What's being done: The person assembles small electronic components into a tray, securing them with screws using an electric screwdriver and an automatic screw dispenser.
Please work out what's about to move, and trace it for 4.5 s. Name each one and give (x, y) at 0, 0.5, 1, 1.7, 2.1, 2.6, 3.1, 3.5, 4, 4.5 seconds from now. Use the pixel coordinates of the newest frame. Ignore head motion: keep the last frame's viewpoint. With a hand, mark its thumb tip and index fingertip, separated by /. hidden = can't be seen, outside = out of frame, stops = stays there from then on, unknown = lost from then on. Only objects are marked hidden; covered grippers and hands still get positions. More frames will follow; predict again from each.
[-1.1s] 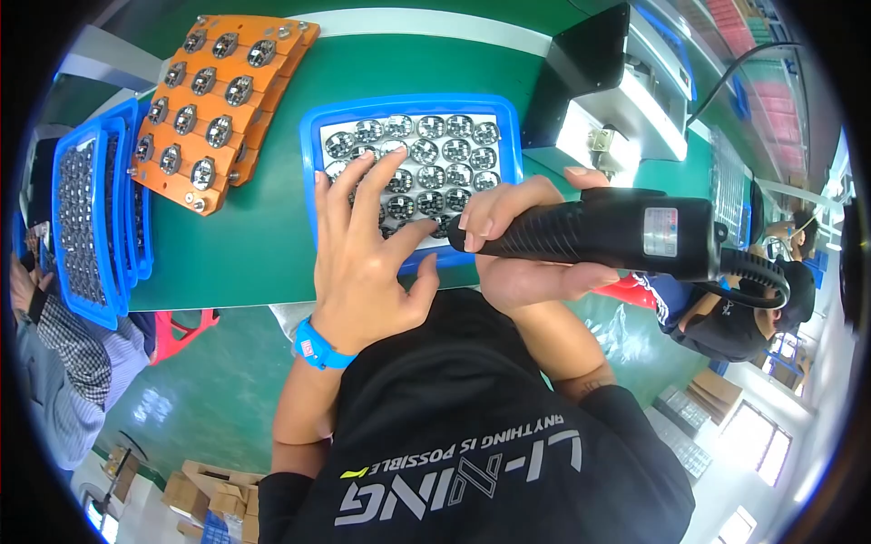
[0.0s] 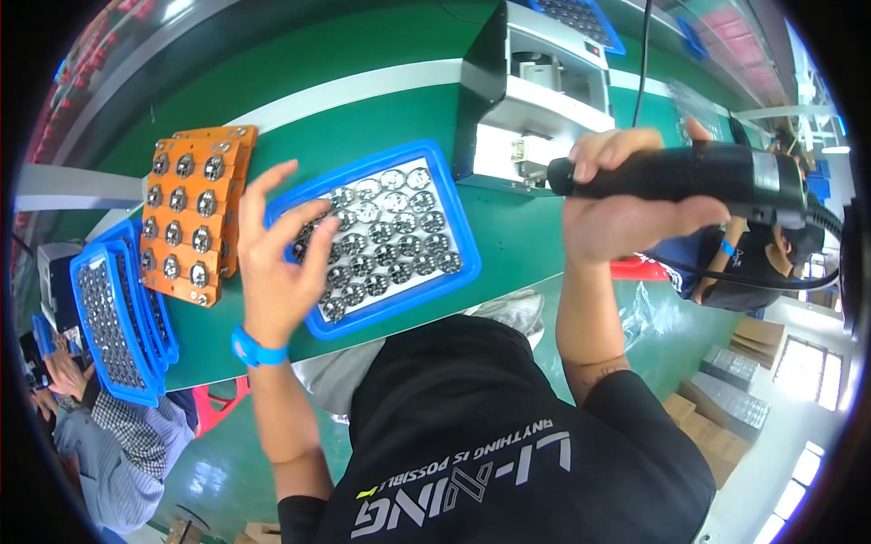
black electric screwdriver: (676, 178) (646, 145) (431, 148) (414, 153) (392, 126) (383, 95) (690, 165) (637, 140) (414, 120) (388, 132)
left hand: (322, 225)/(320, 209) (318, 221)/(324, 206) (349, 222)/(346, 210) (354, 224)/(349, 214) (353, 223)/(349, 211) (356, 218)/(353, 212) (335, 213)/(337, 203) (309, 241)/(329, 211) (322, 238)/(343, 213) (318, 241)/(338, 213)
right hand: (728, 228)/(673, 108) (700, 178)/(627, 93) (442, 204)/(399, 75) (413, 205)/(390, 91) (380, 184)/(368, 93) (380, 138)/(378, 50) (738, 217)/(687, 110) (694, 175)/(611, 92) (432, 157)/(384, 81) (392, 177)/(367, 102)

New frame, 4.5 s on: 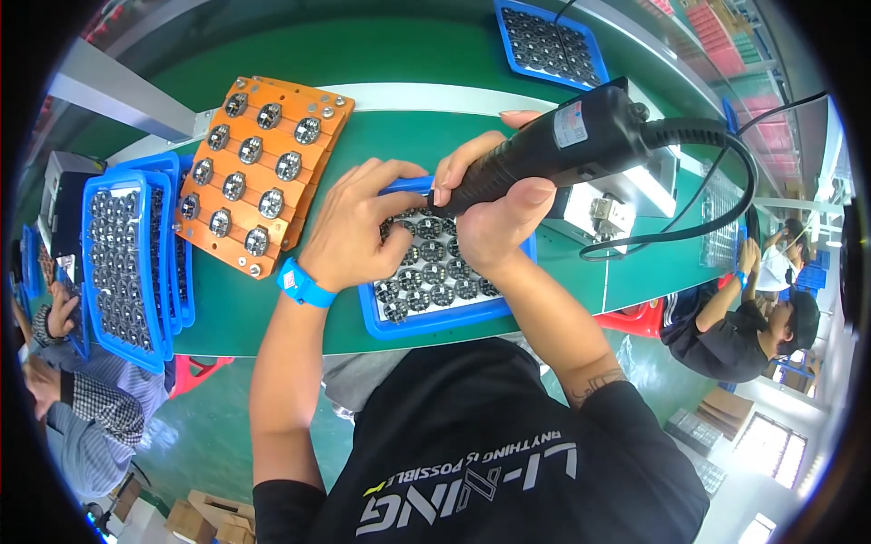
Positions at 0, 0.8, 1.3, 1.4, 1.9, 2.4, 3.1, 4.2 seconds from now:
black electric screwdriver: (536, 151) (672, 174) (722, 230) (714, 222) (644, 231) (554, 218) (565, 164) (623, 215)
left hand: (392, 225)/(419, 203) (410, 216)/(424, 198) (413, 214)/(418, 195) (410, 215)/(415, 196) (411, 222)/(414, 209) (416, 231)/(419, 217) (421, 222)/(422, 208) (411, 223)/(415, 202)
right hand: (554, 195)/(503, 112) (723, 223)/(658, 97) (751, 265)/(726, 187) (742, 257)/(712, 184) (689, 276)/(637, 154) (577, 262)/(531, 150) (575, 209)/(539, 111) (670, 267)/(588, 139)

